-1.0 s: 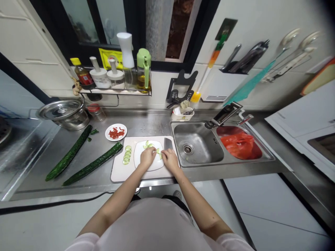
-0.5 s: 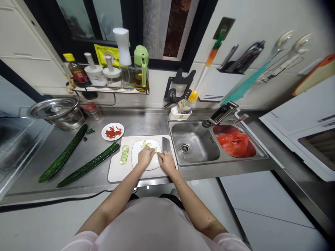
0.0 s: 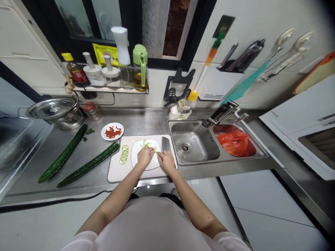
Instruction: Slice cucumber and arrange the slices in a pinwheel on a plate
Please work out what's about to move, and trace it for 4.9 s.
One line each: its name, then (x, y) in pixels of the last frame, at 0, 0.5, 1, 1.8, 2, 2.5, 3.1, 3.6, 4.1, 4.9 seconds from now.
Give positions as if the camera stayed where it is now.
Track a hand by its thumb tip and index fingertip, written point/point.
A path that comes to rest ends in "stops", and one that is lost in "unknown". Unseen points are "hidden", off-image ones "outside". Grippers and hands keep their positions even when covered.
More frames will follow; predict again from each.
thin cucumber slice: (123, 162) (123, 162) (123, 162) (123, 162) (122, 161) (139, 158) (145, 156) (145, 154) stops
left hand: (154, 150)/(154, 149) (155, 151)/(154, 149) (155, 150)/(154, 148) (122, 162)/(118, 161) (122, 162)/(120, 161) (137, 159)/(135, 159) (146, 156)/(143, 156) (146, 153)/(144, 149) (146, 152)/(143, 145) (146, 151)/(143, 143)
right hand: (159, 156)/(157, 152) (158, 155)/(156, 152) (158, 155)/(156, 152) (168, 154)/(167, 151) (166, 154)/(165, 151) (155, 157)/(153, 153) (148, 155)/(147, 156) (147, 154)/(145, 155) (148, 153)/(147, 154) (147, 151)/(148, 153)

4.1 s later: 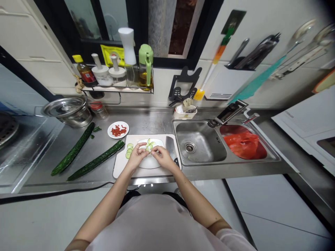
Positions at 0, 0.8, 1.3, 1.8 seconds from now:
thin cucumber slice: (150, 151) (151, 152) (152, 149) (157, 146)
left hand: (150, 151)/(147, 144) (150, 150)/(148, 142) (153, 150)/(150, 146) (156, 149)/(155, 146)
right hand: (152, 152)/(151, 153) (151, 150)/(152, 152) (155, 148)/(156, 149) (159, 146)/(159, 146)

